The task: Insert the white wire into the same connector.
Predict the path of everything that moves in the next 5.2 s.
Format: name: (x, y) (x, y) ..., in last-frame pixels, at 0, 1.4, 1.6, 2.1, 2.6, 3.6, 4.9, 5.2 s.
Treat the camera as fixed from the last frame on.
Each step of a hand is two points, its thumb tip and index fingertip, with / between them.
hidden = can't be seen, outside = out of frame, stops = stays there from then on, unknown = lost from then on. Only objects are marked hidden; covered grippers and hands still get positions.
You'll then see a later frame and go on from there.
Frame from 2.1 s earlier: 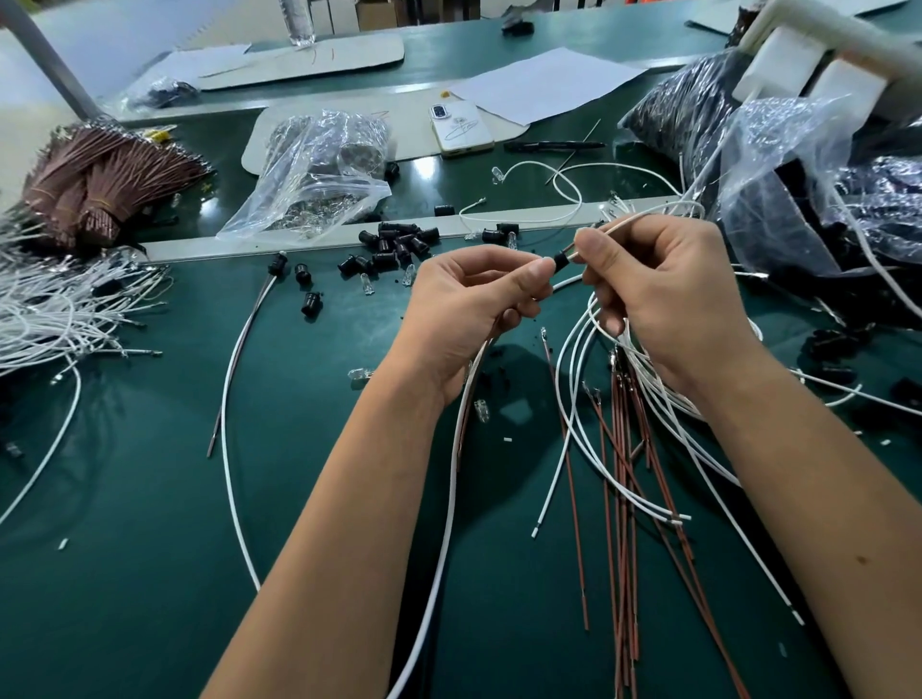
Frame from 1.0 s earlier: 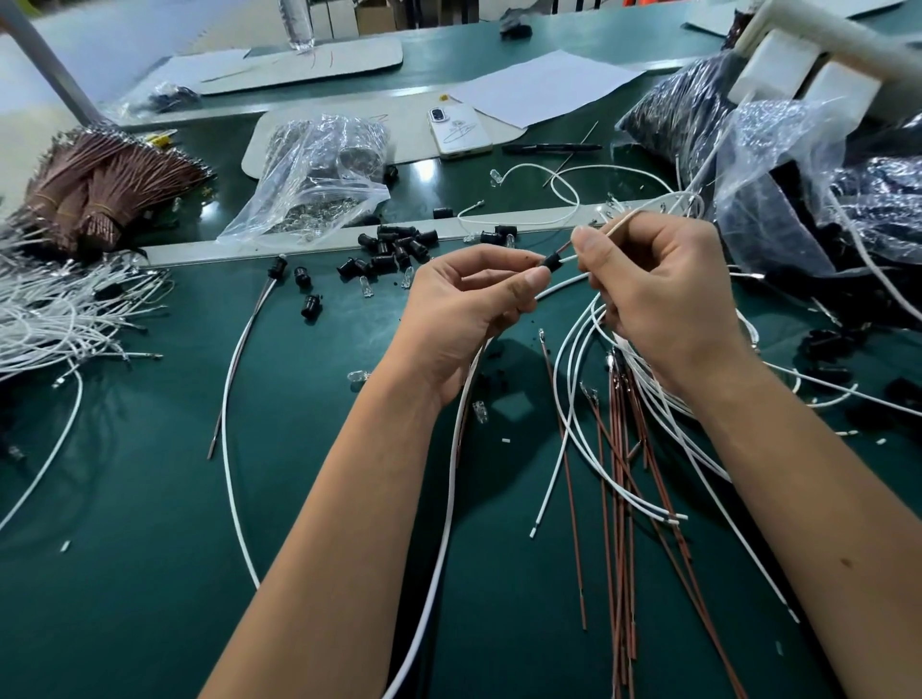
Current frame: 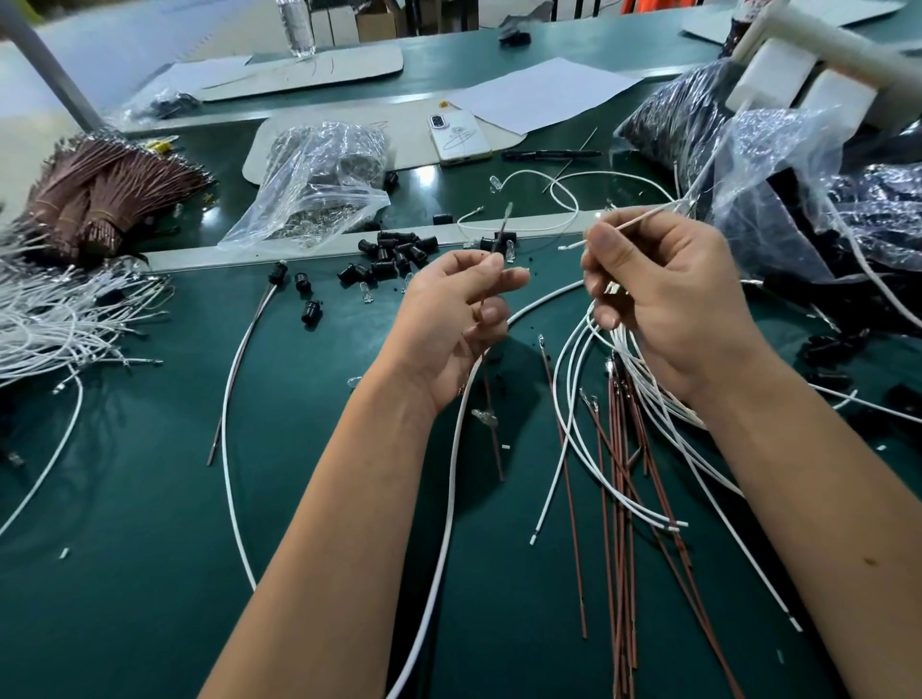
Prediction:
small black connector: (498, 248) (521, 280) (528, 278) (526, 263) (517, 265) (546, 274) (549, 266) (545, 265)
thin white wire: (691, 203) (701, 204) (704, 207) (707, 217) (726, 218) (746, 229) (755, 237) (751, 240)
thin brown wire: (486, 375) (475, 368) (477, 372) (501, 375) (490, 379) (506, 374) (499, 363) (496, 359)
left hand: (500, 267)/(492, 273) (510, 284)/(541, 285) (516, 281)/(543, 281) (540, 286)/(532, 275) (536, 281)/(512, 272) (536, 276)/(562, 280) (551, 292)/(553, 263) (547, 292)/(541, 264)
right hand: (589, 235)/(592, 240) (577, 242)/(580, 241) (578, 242)/(580, 239) (569, 251)/(574, 244) (556, 260)/(568, 256) (577, 232)/(592, 230) (569, 236)/(590, 238) (561, 241)/(584, 243)

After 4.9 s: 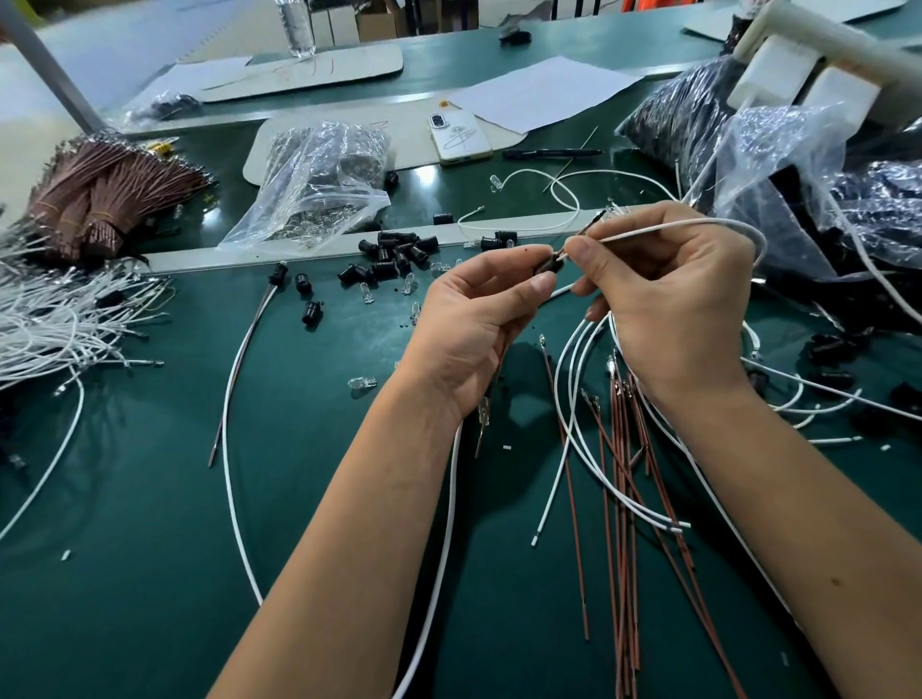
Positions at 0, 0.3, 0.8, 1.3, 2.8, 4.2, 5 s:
thin white wire: (758, 235) (754, 238) (741, 243) (746, 261) (725, 225) (707, 210) (720, 211)
thin brown wire: (500, 363) (497, 359) (480, 368) (474, 387) (467, 392) (469, 401) (469, 413)
left hand: (552, 291)/(554, 262) (547, 292)/(542, 263) (544, 294)/(534, 265) (546, 295)/(532, 273) (548, 293)/(526, 271) (552, 298)/(531, 275) (554, 288)/(534, 271)
right hand: (569, 235)/(591, 237) (562, 240)/(585, 242) (565, 254)/(567, 267) (554, 253)/(562, 262) (569, 233)/(579, 273) (572, 233)/(577, 255) (574, 230)/(583, 247)

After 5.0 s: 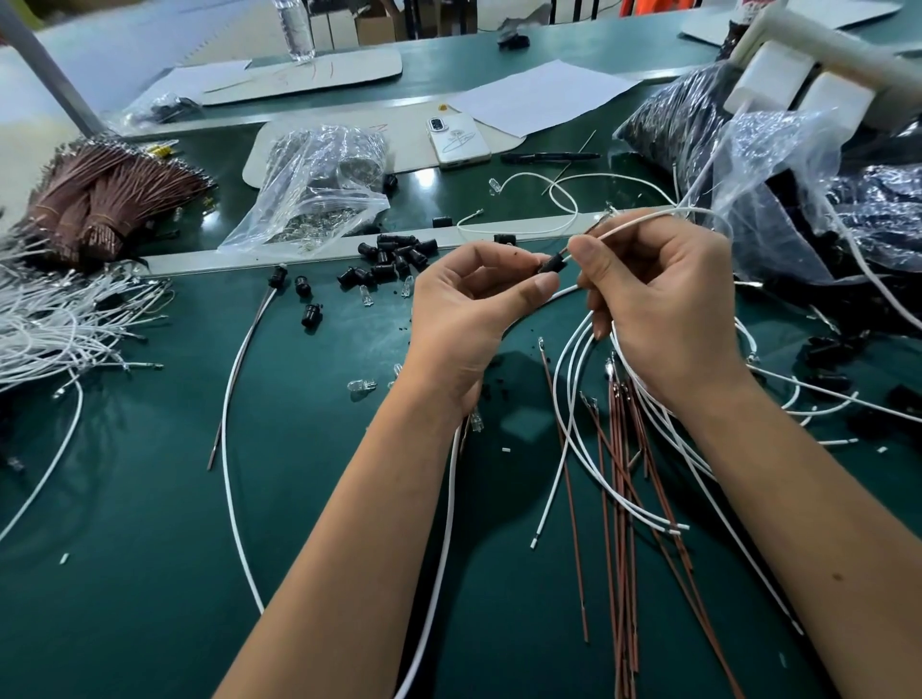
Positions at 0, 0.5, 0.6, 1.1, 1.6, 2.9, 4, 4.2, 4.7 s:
small black connector: (552, 264) (546, 270) (544, 266) (525, 253) (485, 241) (510, 250) (526, 252) (555, 262) (554, 269)
thin white wire: (717, 215) (702, 227) (700, 225) (580, 199) (549, 422) (547, 537) (535, 597) (533, 599) (528, 584)
thin brown wire: (468, 415) (463, 415) (464, 415) (509, 344) (474, 357) (500, 363) (502, 351) (516, 350) (510, 354)
left hand: (553, 291)/(533, 275) (550, 293)/(529, 275) (550, 294)/(529, 273) (534, 282)/(530, 253) (495, 260)/(487, 241) (524, 271)/(505, 256) (533, 276)/(524, 251) (554, 287)/(552, 264) (558, 293)/(552, 262)
right hand: (573, 234)/(582, 250) (559, 251)/(566, 269) (577, 233)/(583, 252) (535, 275)/(546, 289) (523, 405)/(545, 414) (504, 352)/(503, 381) (573, 243)/(548, 291) (569, 252)/(553, 256) (576, 241)/(577, 244)

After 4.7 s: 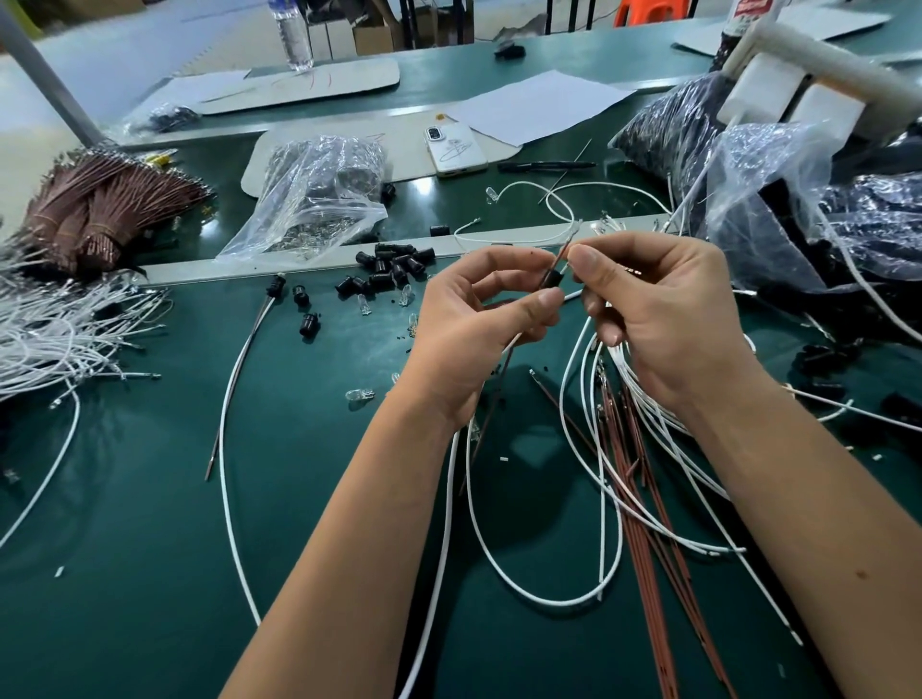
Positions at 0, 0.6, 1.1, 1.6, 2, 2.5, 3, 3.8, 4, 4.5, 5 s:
small black connector: (550, 280) (529, 264) (523, 266) (513, 273) (511, 273) (551, 300) (555, 299) (552, 301) (550, 299) (548, 295) (556, 304)
thin white wire: (526, 595) (525, 576) (587, 544) (615, 501) (659, 465) (543, 617) (540, 618) (539, 611) (534, 605) (540, 608) (542, 618)
thin brown wire: (507, 363) (507, 350) (520, 368) (525, 357) (505, 371) (526, 388) stops
left hand: (554, 303)/(548, 272) (531, 286)/(528, 266) (499, 266)/(509, 259) (506, 282)/(508, 273) (507, 288)/(512, 271) (546, 317)/(556, 300) (552, 314)/(556, 299) (563, 322)/(551, 302) (563, 318)/(551, 300) (561, 312)/(547, 297) (568, 322)/(556, 305)
right hand: (571, 252)/(573, 255) (556, 262)/(545, 291) (508, 318)/(499, 345) (519, 317)/(524, 357) (514, 346)/(535, 378) (557, 263)/(561, 264) (557, 266)/(565, 264) (561, 262)/(561, 256) (568, 249)/(559, 259) (569, 257)/(567, 271) (580, 272)/(554, 254)

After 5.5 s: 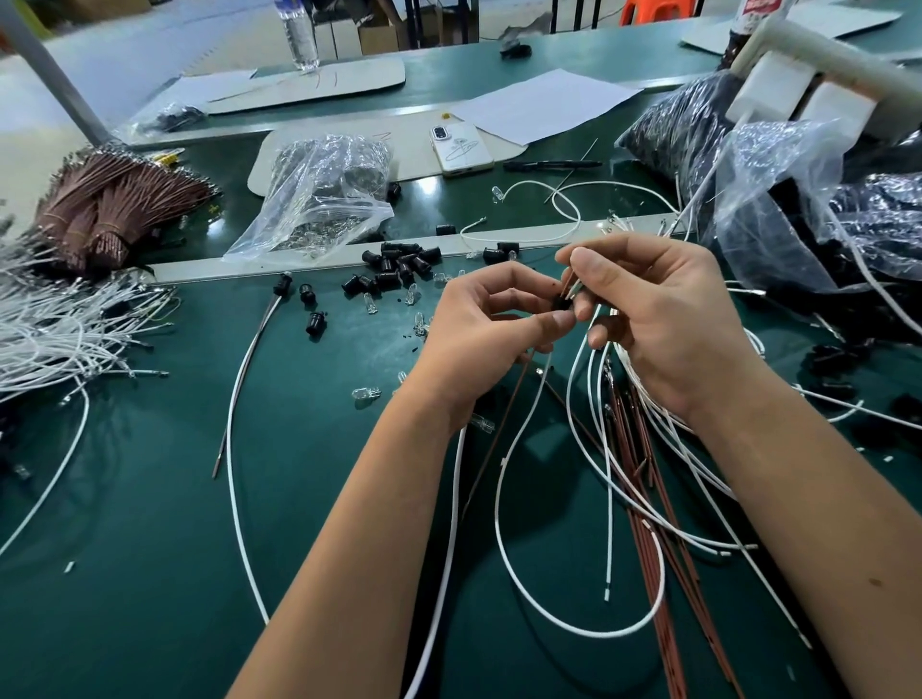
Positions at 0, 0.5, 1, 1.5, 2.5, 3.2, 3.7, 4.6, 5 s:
small black connector: (562, 303) (564, 299) (565, 296) (560, 294) (563, 296) (548, 275) (530, 265) (537, 262) (535, 260)
thin white wire: (545, 613) (540, 616) (534, 616) (537, 609) (535, 607) (530, 614) (520, 599) (517, 601) (527, 590)
left hand: (572, 321)/(561, 303) (578, 320)/(563, 302) (581, 317)/(567, 296) (576, 312)/(562, 290) (574, 317)/(565, 292) (561, 301)/(530, 270) (544, 288)/(516, 272) (547, 287)/(521, 266) (549, 284)/(519, 262)
right hand: (573, 261)/(563, 262) (568, 269)/(567, 266) (567, 265)/(565, 262) (575, 258)/(565, 253) (579, 254)/(569, 255) (570, 259)/(554, 272) (530, 302)/(536, 302) (535, 292)/(540, 304) (536, 289)/(533, 302)

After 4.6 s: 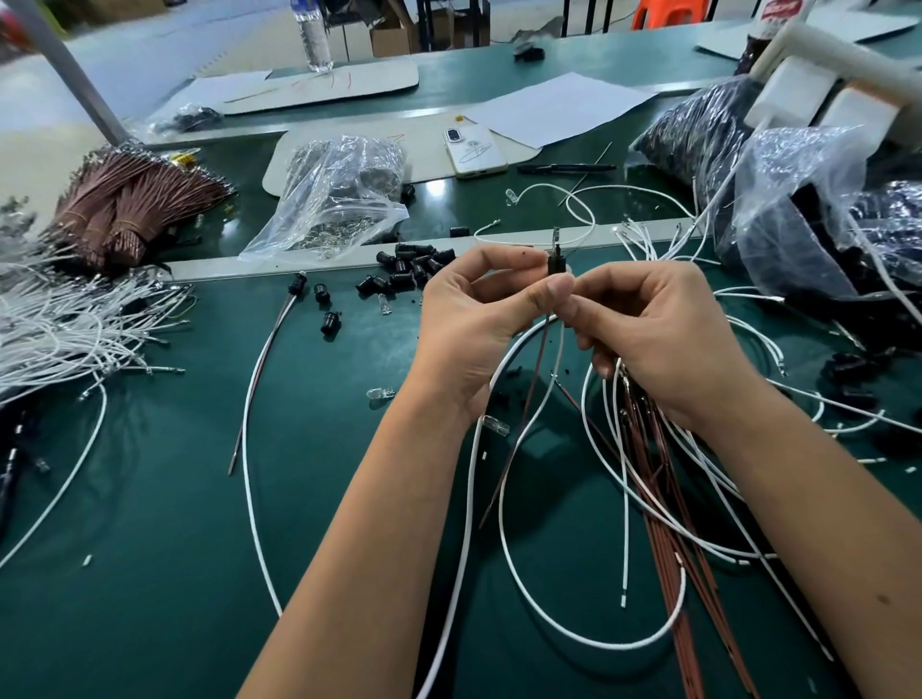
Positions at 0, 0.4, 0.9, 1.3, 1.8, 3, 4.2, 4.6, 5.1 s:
thin white wire: (533, 605) (543, 594) (545, 589) (545, 588) (544, 590) (547, 587) (549, 572) (548, 572) (551, 565)
thin brown wire: (536, 378) (535, 378) (540, 376) (539, 375) (538, 374) (603, 378) (550, 383) (548, 386) (557, 386)
right hand: (555, 295)/(558, 307) (555, 292)/(551, 305) (549, 300)/(547, 308) (548, 307)/(543, 313) (559, 301)/(550, 310) (559, 301)/(564, 318) (561, 287)/(559, 274) (559, 288)/(563, 276) (564, 276)/(563, 257)

